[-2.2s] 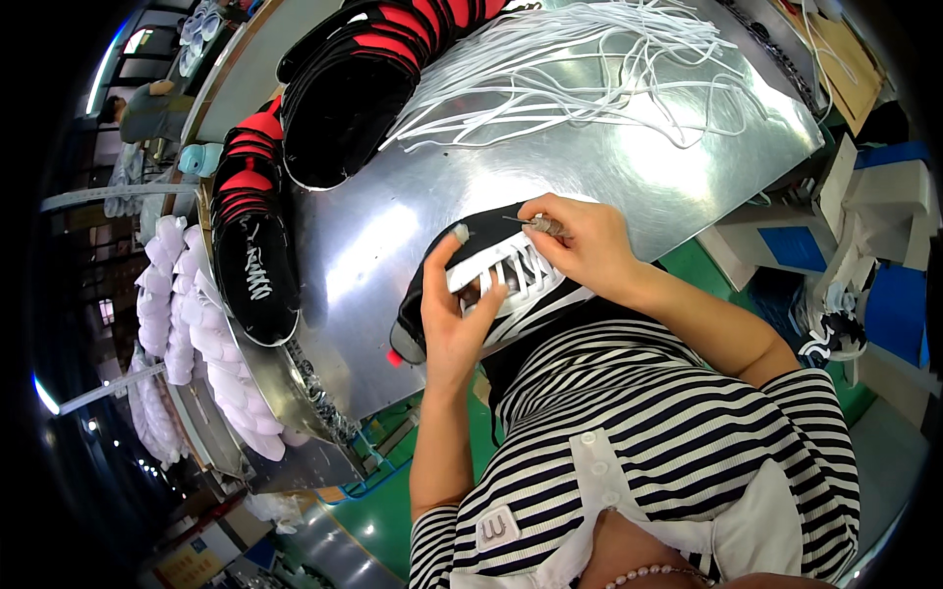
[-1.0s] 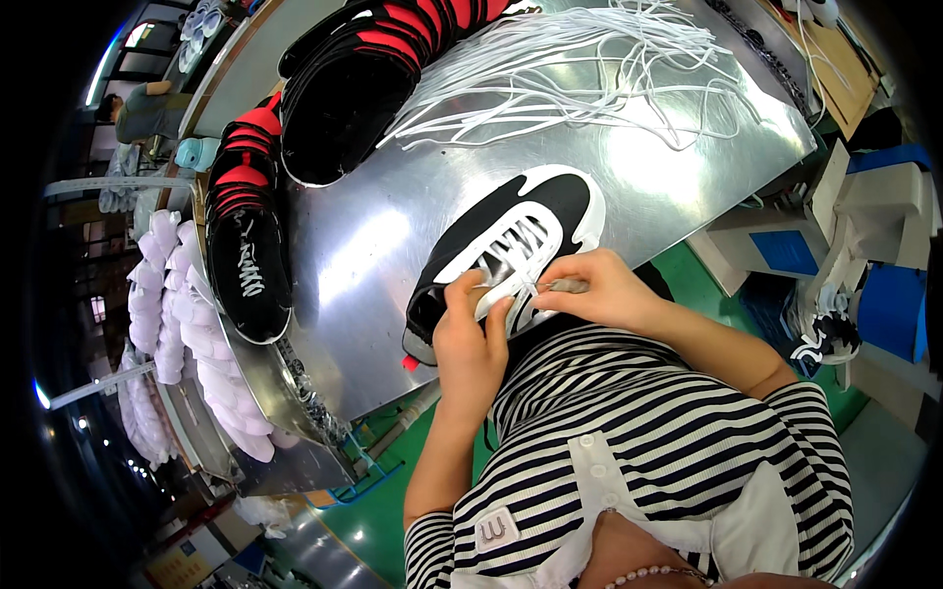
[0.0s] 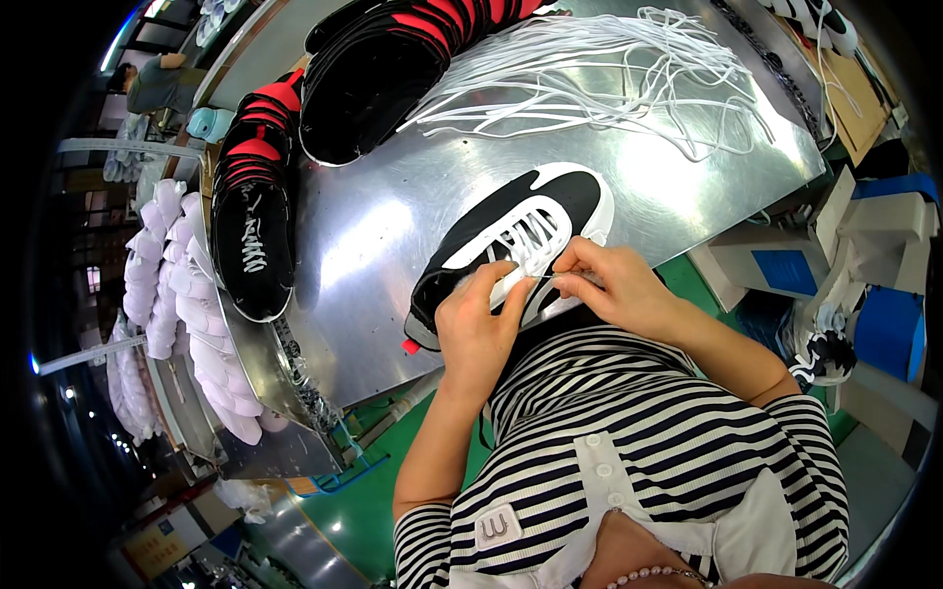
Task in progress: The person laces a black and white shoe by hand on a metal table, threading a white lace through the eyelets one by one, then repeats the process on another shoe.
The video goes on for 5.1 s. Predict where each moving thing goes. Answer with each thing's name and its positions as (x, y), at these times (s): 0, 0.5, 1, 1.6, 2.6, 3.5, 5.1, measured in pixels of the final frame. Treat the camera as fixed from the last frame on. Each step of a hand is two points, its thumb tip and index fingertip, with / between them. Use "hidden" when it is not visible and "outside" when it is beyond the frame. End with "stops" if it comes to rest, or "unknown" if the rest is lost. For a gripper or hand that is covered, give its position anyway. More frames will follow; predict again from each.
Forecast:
black and white shoe upper: (511, 247) (524, 252) (527, 282) (502, 261) (264, 240) (248, 239) (248, 239)
black and white shoe upper: (365, 100) (365, 100) (365, 100) (365, 100) (365, 100) (428, 256) (429, 243)
white shoelace: (528, 239) (542, 244) (547, 281) (253, 239) stops
white shoelace: hidden hidden hidden hidden hidden (810, 362) (840, 328)
small metal lacing hook: (567, 275) (588, 263) (543, 185) (578, 204) (476, 143) hidden hidden
left hand: (529, 282)/(509, 269) (534, 295)/(525, 268) (541, 341)/(508, 348) (461, 322)/(437, 304) (296, 182)/(272, 174) (563, 271)/(552, 232) (631, 210)/(654, 174)
right hand: (560, 282)/(566, 273) (589, 268)/(591, 261) (541, 193)/(541, 178) (577, 221)/(568, 199) (465, 159)/(466, 148) (894, 307)/(878, 285) unknown

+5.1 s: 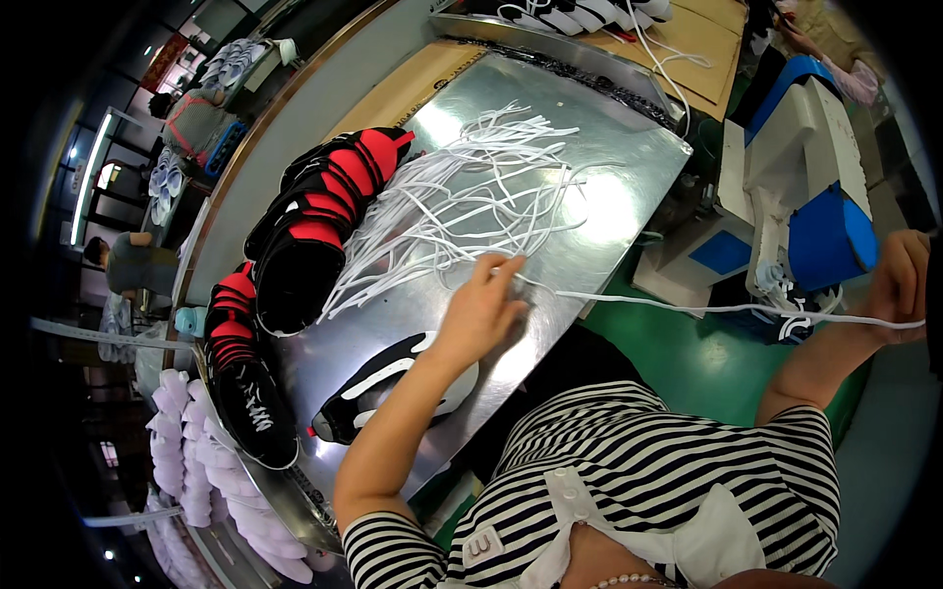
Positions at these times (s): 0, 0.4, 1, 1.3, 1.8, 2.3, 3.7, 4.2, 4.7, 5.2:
black and white shoe upper: (386, 387) (386, 387) (396, 404) (384, 393) (394, 384) (395, 393) (391, 404) (315, 359) (399, 380) (406, 377)
white shoelace: (707, 309) (933, 277) (448, 376) (444, 371) (425, 394) (440, 387) (457, 388) (443, 353) (441, 355) (415, 338)
small metal lacing hook: hidden hidden (433, 352) (438, 347) (434, 354) (434, 360) (451, 315) (607, 375) (433, 311) (440, 329)
left hand: (518, 305)/(523, 267) (538, 270)/(530, 265) (389, 410)/(384, 414) (379, 377)/(423, 368) (402, 370)/(415, 354) (409, 375)/(411, 361) (417, 411)/(406, 401) (332, 388)/(320, 378) (417, 382)/(412, 371) (431, 364)/(425, 374)

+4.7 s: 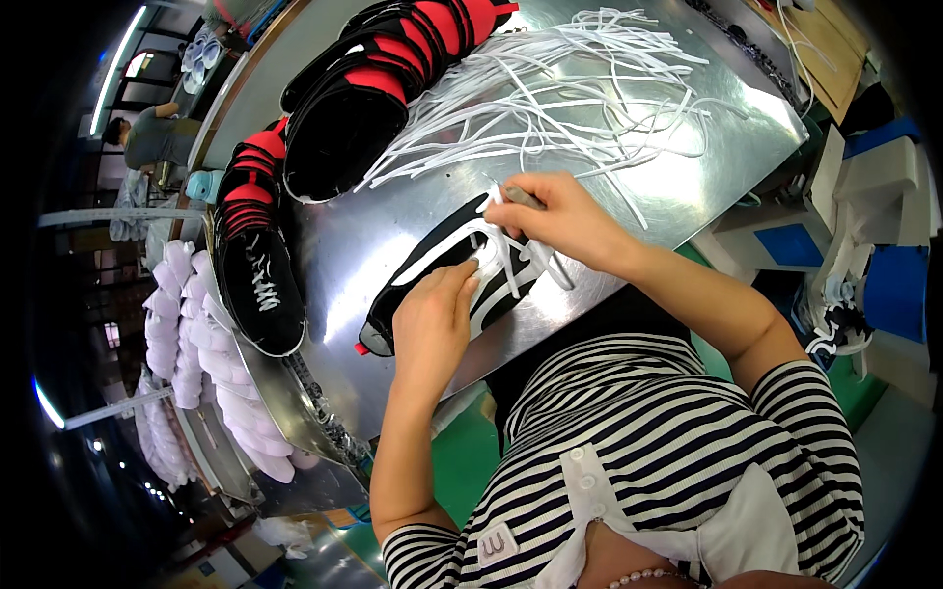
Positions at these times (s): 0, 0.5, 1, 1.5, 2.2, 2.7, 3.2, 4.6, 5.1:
black and white shoe upper: (449, 272) (457, 269) (465, 267) (443, 280) (454, 289) (469, 285) (481, 277) (460, 281) (472, 287)
white shoelace: (519, 253) (478, 226) (480, 224) (519, 276) (536, 318) (528, 308) (430, 287) (507, 285) (514, 304)
small metal lacing hook: (522, 197) (520, 222) (516, 261) (581, 241) (548, 213) (557, 212) (580, 201) (520, 238) (507, 257)
left hand: (475, 279)/(470, 265) (492, 261)/(480, 271) (493, 261)/(483, 260) (477, 319)/(486, 297) (500, 296)/(507, 301) (492, 282)/(492, 268) (298, 343)/(296, 341) (434, 308)/(431, 308) (484, 270)/(486, 272)
right hand: (488, 215)/(509, 230) (512, 225)/(516, 216) (522, 264)/(532, 257) (588, 257)/(577, 240) (519, 252)/(527, 206) (532, 241)/(545, 211) (552, 228)/(558, 207) (493, 263)/(491, 237) (497, 276)/(498, 234)

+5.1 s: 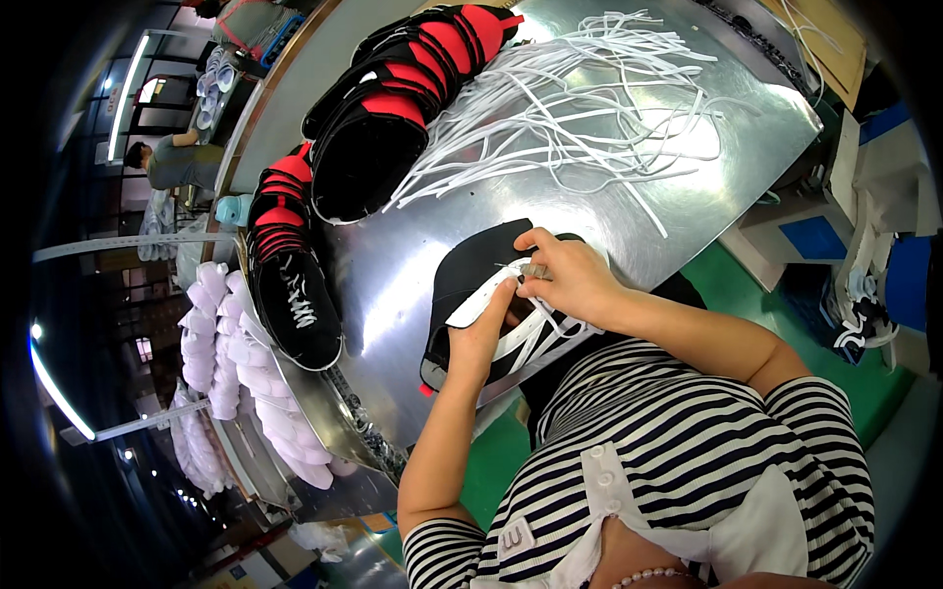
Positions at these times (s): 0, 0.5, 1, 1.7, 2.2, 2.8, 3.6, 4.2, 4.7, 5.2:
black and white shoe upper: (501, 302) (504, 305) (505, 305) (504, 309) (508, 293) (508, 300) (500, 321) (511, 317) (509, 309) (519, 301)
white shoelace: (542, 317) (547, 315) (565, 312) (428, 344) (528, 291) (536, 298) (557, 317) (555, 333) (536, 325) (541, 294)
small metal lacing hook: (533, 271) (532, 275) (527, 255) (520, 231) (554, 310) (555, 312) (519, 263) (532, 308) (540, 273) (548, 237)
left hand: (511, 285)/(514, 286) (508, 286)/(512, 295) (521, 301)/(527, 310) (311, 464)/(297, 456) (519, 321)/(497, 312) (526, 330)/(514, 327) (542, 351)/(502, 326) (522, 320)/(487, 303) (514, 319)/(483, 295) (476, 332)/(454, 296)
right hand: (525, 289)/(524, 249) (535, 282)/(544, 274) (544, 274)/(545, 266) (514, 238)/(519, 215) (556, 320)/(550, 297) (557, 321)/(557, 300) (505, 283)/(491, 269) (543, 313)/(549, 300) (534, 299)/(533, 284) (543, 258)/(543, 236)

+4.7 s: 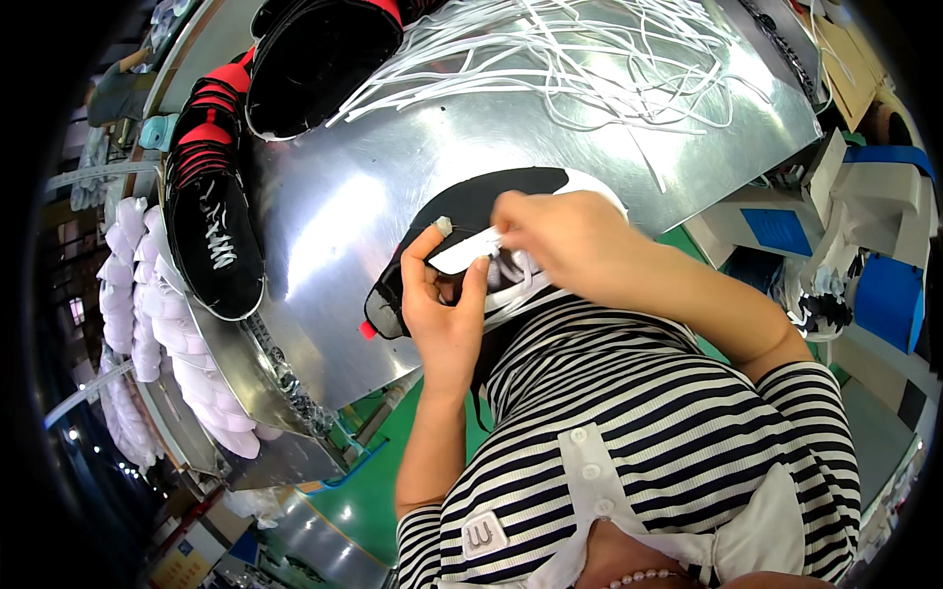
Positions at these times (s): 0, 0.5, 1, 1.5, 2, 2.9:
black and white shoe upper: (479, 247) (497, 238) (472, 228) (473, 182) (449, 175) (472, 194)
white shoelace: (513, 269) (523, 232) (505, 217) (521, 203) (522, 233) (528, 169)
small metal lacing hook: (527, 206) (541, 166) (567, 244) (586, 218) (593, 308) (550, 129)
left hand: (484, 260)/(447, 228) (440, 272)/(413, 225) (489, 266)/(475, 246) (491, 251)/(490, 229) (472, 237)/(471, 210) (525, 218)/(497, 211)
right hand: (514, 238)/(515, 219) (533, 189)/(536, 164) (553, 272)/(554, 256) (552, 242)/(542, 226) (566, 332)/(552, 326) (527, 134)/(529, 117)

